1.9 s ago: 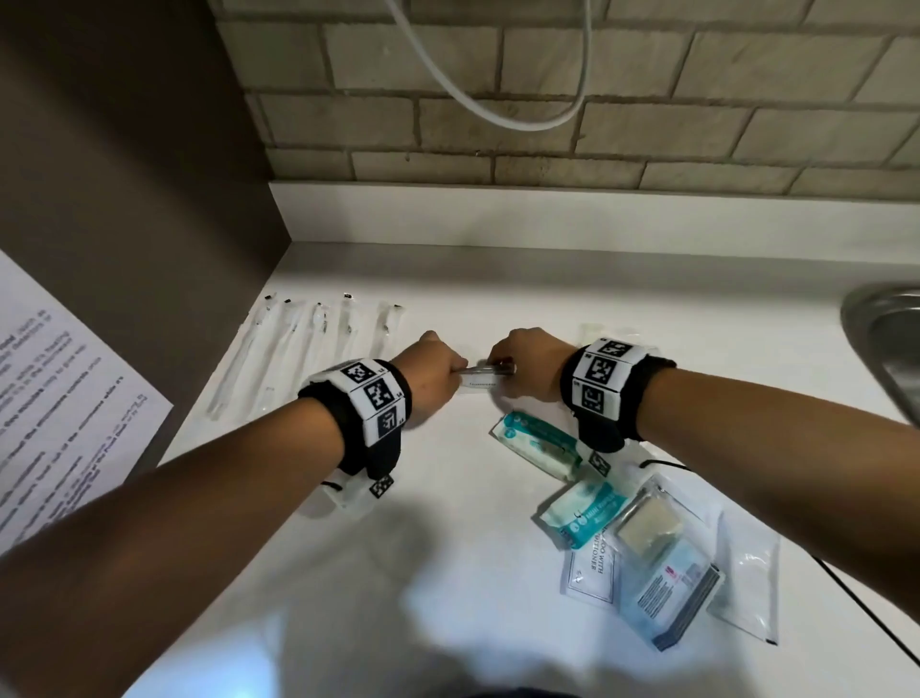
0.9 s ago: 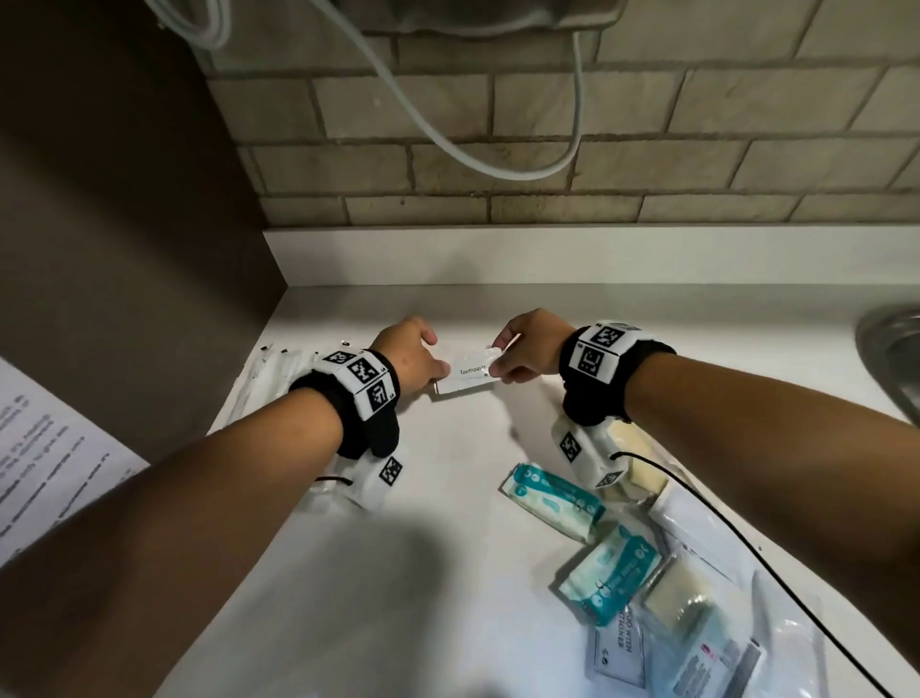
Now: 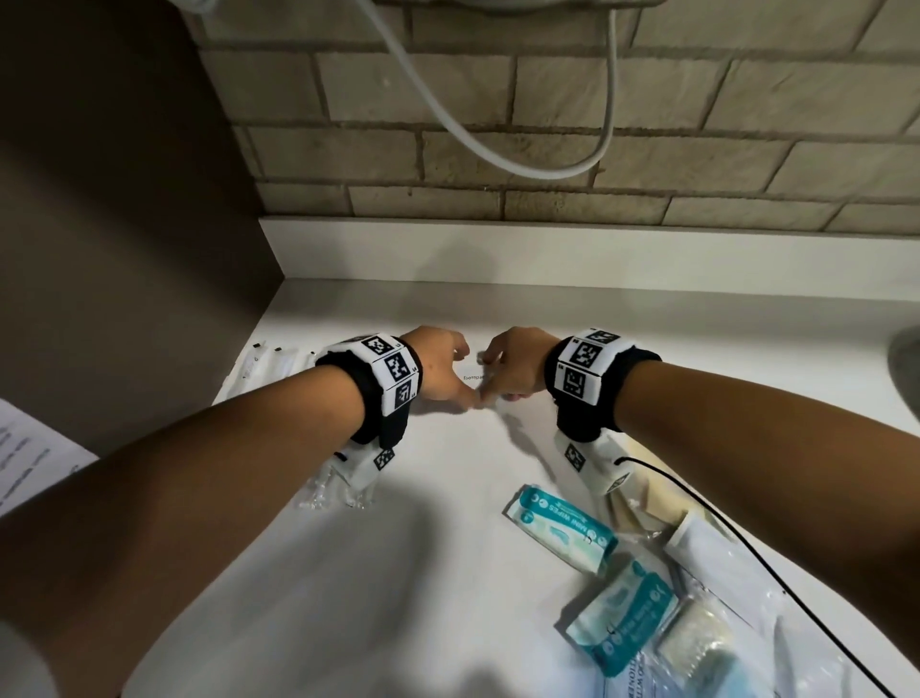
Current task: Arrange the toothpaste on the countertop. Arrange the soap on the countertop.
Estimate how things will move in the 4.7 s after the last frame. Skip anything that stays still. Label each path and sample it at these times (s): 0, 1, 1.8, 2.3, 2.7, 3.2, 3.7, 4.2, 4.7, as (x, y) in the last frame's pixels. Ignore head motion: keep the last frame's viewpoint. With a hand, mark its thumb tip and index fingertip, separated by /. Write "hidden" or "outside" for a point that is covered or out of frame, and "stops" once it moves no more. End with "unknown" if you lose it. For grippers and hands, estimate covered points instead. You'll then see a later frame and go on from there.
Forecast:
bunch of wrapped cream soap bars: (658, 498) (658, 498) (658, 498) (656, 523) (652, 504) (659, 480) (726, 523) (663, 447) (629, 431)
wrapped cream soap bar: (693, 636) (693, 636) (693, 636) (693, 636) (693, 636) (693, 636) (693, 636) (693, 636) (686, 574)
left hand: (476, 397)/(463, 350) (451, 394)/(460, 369) (645, 495)/(587, 467) (653, 507)/(628, 479) (646, 482)/(613, 457) (656, 413)/(653, 407) (710, 517)/(714, 511) (644, 409)/(635, 398) (590, 400)/(616, 362)
right hand: (482, 395)/(488, 375) (487, 398)/(495, 378) (669, 531)/(670, 489) (674, 539)/(670, 515) (672, 529)/(679, 482) (647, 511)/(672, 451) (685, 524)/(743, 499) (709, 648)/(692, 607) (704, 583)/(680, 570)

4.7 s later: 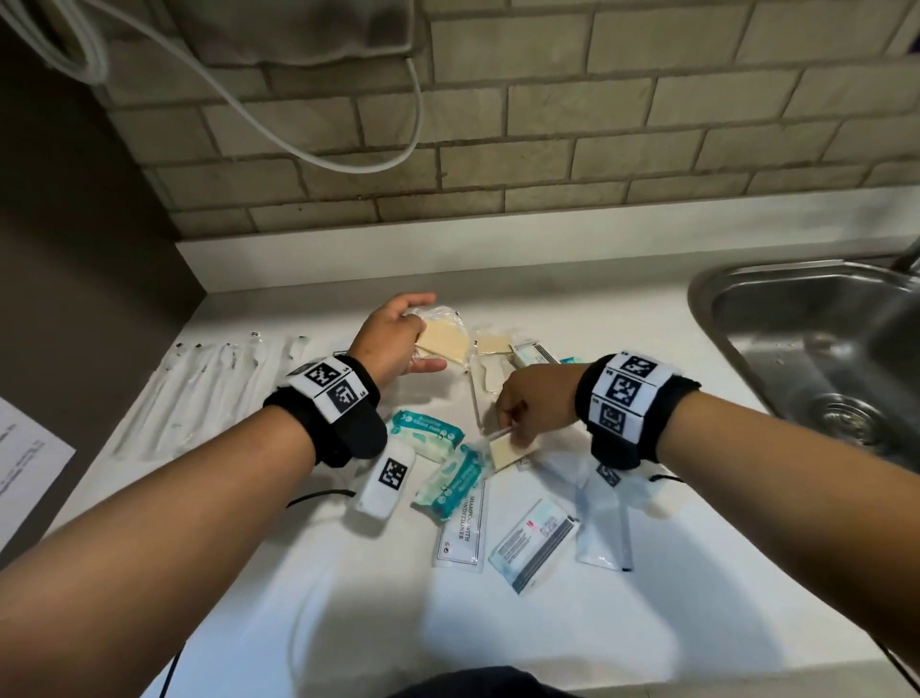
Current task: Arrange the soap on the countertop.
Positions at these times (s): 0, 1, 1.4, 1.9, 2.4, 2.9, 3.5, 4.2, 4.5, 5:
bunch of wrapped cream soap bars: (441, 340) (422, 314) (420, 326) (427, 329) (426, 330) (411, 342) (356, 364) (305, 462) (315, 467) (308, 461)
wrapped cream soap bar: (510, 448) hidden hidden hidden hidden (488, 361) hidden hidden hidden hidden
wrapped cream soap bar: (493, 344) (474, 338) (469, 380) (476, 367) (469, 382) (466, 329) hidden hidden hidden hidden
left hand: (417, 325)/(436, 298) (401, 303)/(422, 286) (400, 315)/(421, 298) (406, 317)/(429, 301) (407, 318)/(428, 302) (391, 331)/(414, 306) (363, 366)/(364, 335) (311, 467)/(323, 445) (321, 486)/(331, 447) (317, 480)/(322, 448)
right hand: (514, 445)/(500, 441) (467, 355)/(484, 339) (457, 402)/(466, 388) (475, 384)/(498, 385) (475, 411)/(486, 391) (454, 358)/(480, 341) (355, 402)/(375, 334) (326, 484)/(340, 441) (319, 492)/(334, 449) (331, 482)/(334, 445)

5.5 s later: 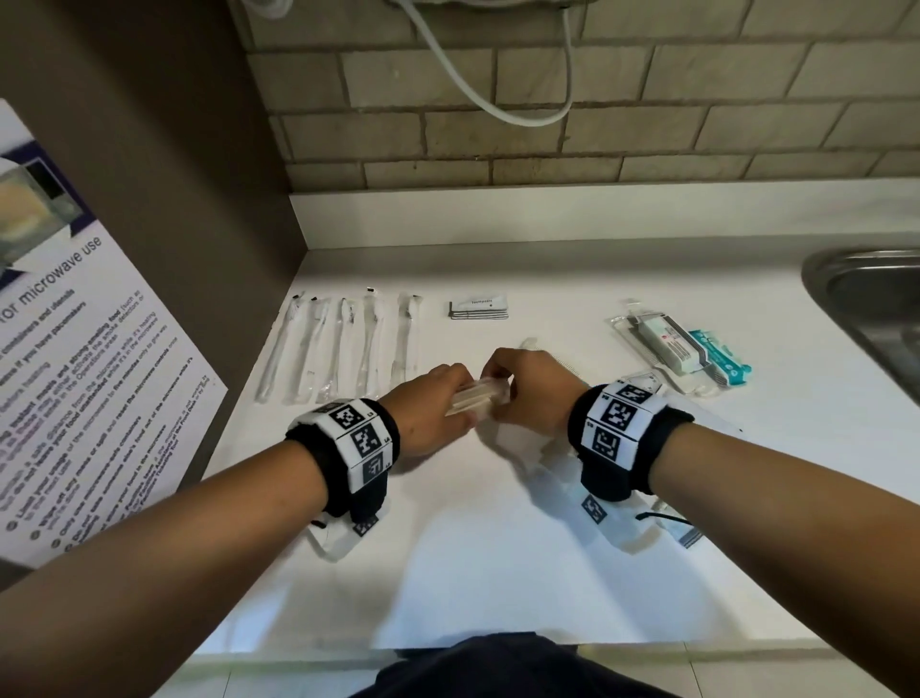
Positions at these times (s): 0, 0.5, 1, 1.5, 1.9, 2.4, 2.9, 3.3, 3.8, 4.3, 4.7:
bunch of wrapped cream soap bars: (479, 397) (472, 408) (468, 376) (473, 394) (479, 388) (483, 397) (477, 385) (476, 395) (477, 401) stops
left hand: (477, 416)/(466, 398) (473, 415)/(467, 393) (491, 400)/(470, 334) (491, 400)/(481, 365) (490, 420)/(496, 377) (430, 405)/(439, 381) (461, 362)/(475, 353) (468, 419)/(478, 382) (468, 423)/(473, 384) (476, 435)/(463, 394) (464, 426)/(461, 394)
right hand: (494, 408)/(486, 386) (470, 379)/(469, 373) (474, 351)/(472, 348) (480, 342)/(482, 342) (491, 399)/(484, 364) (513, 398)/(508, 377) (505, 399)/(500, 370) (478, 418)/(499, 367) (490, 422)/(482, 385) (491, 414)/(485, 393) (489, 420)/(485, 400)

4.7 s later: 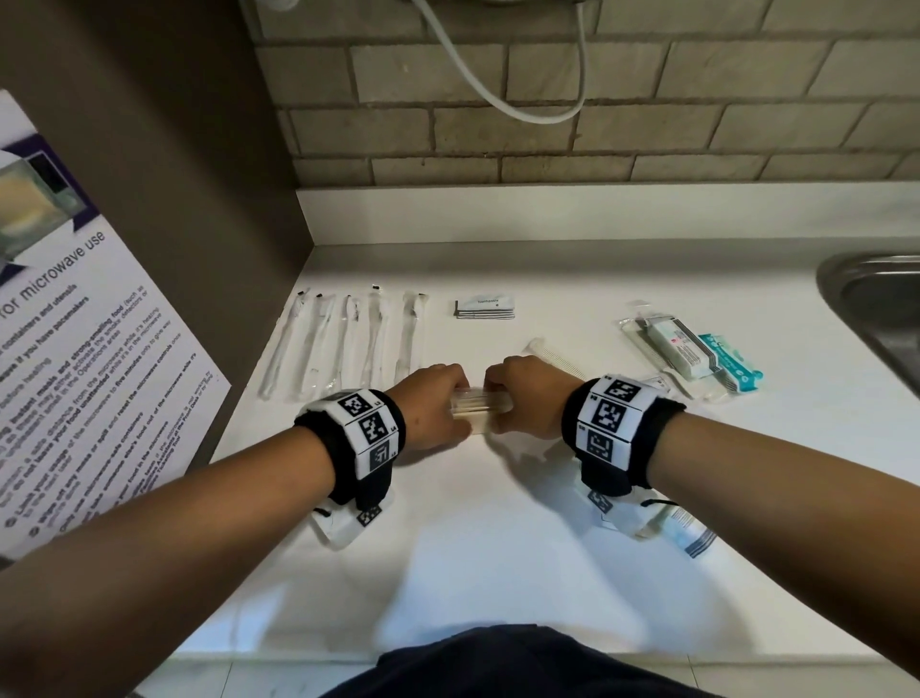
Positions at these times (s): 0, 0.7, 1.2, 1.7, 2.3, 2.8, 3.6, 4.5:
bunch of wrapped cream soap bars: (479, 406) (481, 356) (486, 331) (482, 338) (480, 339) (477, 335) (485, 335) (488, 330)
left hand: (467, 428)/(465, 394) (477, 376)/(466, 351) (485, 326)/(453, 306) (480, 337)/(458, 336) (476, 336)/(459, 339) (472, 359)/(476, 328) (467, 356)/(468, 331) (475, 347)/(467, 303)
right hand: (493, 422)/(489, 401) (494, 378)/(494, 351) (500, 334)/(504, 327) (496, 344)/(501, 340) (495, 341)/(490, 336) (495, 358)/(487, 336) (494, 358)/(494, 335) (504, 342)/(499, 305)

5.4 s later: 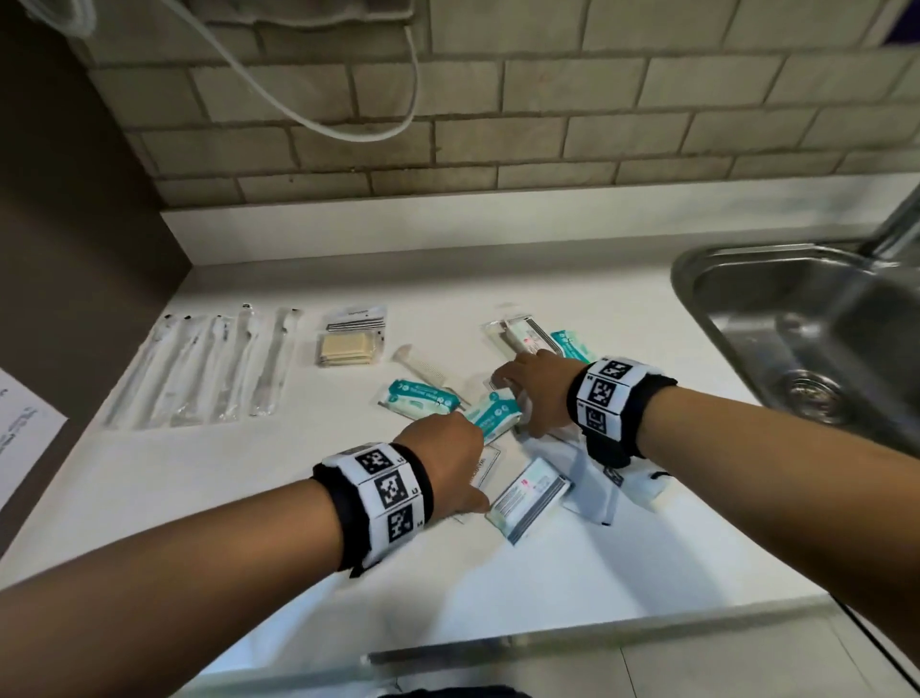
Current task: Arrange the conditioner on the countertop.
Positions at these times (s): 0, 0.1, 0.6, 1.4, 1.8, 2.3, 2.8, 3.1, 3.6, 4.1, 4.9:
white conditioner sachet: (483, 468) (480, 464) (492, 418) (459, 327) (454, 350) (464, 342) (468, 329) (493, 353) (481, 348) (458, 345) (457, 338)
white conditioner sachet: (558, 453) (558, 453) (558, 419) (518, 329) (494, 328) (469, 333) hidden hidden hidden hidden hidden
white conditioner sachet: (592, 492) (592, 492) (592, 492) (592, 492) (592, 492) (592, 492) (592, 492) (595, 479) (564, 348) (525, 340) hidden
teal wet wipe packet: (494, 416) (496, 406) (475, 407) stops
left hand: (490, 502)/(459, 464) (488, 502)/(461, 465) (486, 437)/(484, 415) (462, 331)/(457, 323) (452, 334)/(456, 340) (453, 318)/(469, 328) (475, 317)/(466, 325) (499, 342)/(500, 348) (490, 336)/(489, 344) (465, 332)/(457, 342) (462, 327)/(457, 335)
right hand: (520, 434)/(497, 379) (525, 433)/(503, 377) (538, 413)/(540, 389) (485, 257)/(496, 313) (501, 321)/(497, 303) (467, 326)/(479, 319) (570, 459)/(567, 426) (586, 485)/(581, 418) (569, 356)/(579, 348) (545, 353)/(549, 335) (551, 401)/(523, 405)

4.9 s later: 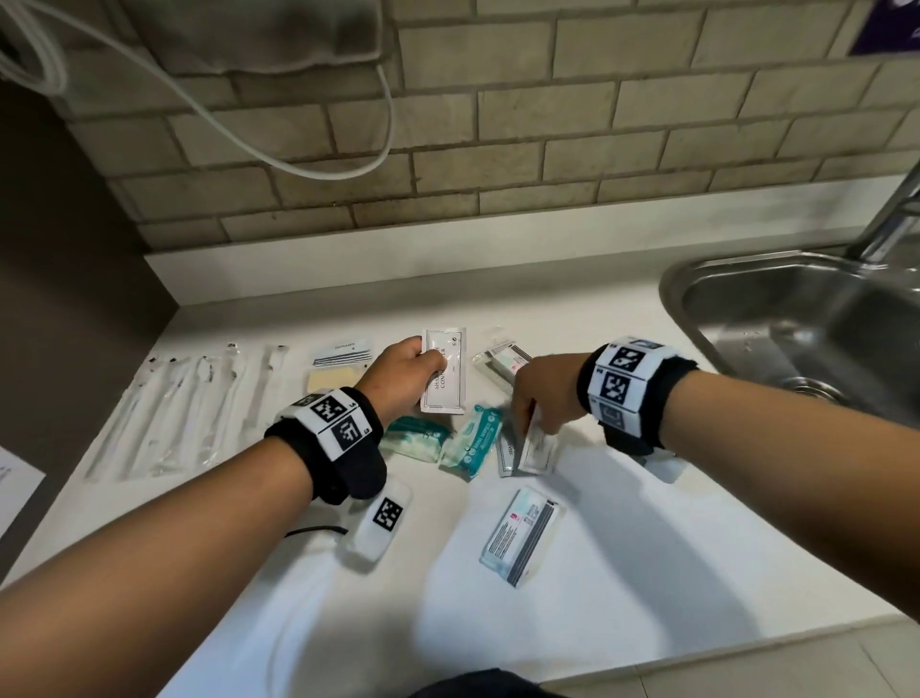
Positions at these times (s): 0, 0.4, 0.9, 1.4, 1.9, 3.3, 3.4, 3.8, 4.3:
white conditioner sachet: (443, 370) (438, 371) (451, 381) (446, 362) (434, 320) (399, 372) (383, 380) (343, 390) (302, 378)
white conditioner sachet: (529, 446) (510, 453) (492, 426) (456, 346) hidden hidden hidden hidden hidden
white conditioner sachet: hidden hidden hidden hidden (490, 341) (423, 352) (411, 360) (374, 367) hidden
left hand: (446, 359)/(443, 367) (437, 360)/(438, 367) (454, 368)/(460, 356) (463, 304)/(486, 332) (439, 314)/(441, 297) (414, 351)/(419, 339) (396, 354)/(407, 346) (357, 374)/(358, 359) (294, 372)/(292, 353)
right hand: (542, 430)/(514, 435) (530, 453)/(484, 430) (521, 438)/(512, 407) (472, 366)/(467, 315) (483, 351)/(501, 314) (417, 387)/(402, 309) (408, 392)/(390, 315) (353, 414)/(339, 310) (426, 466)/(382, 429)

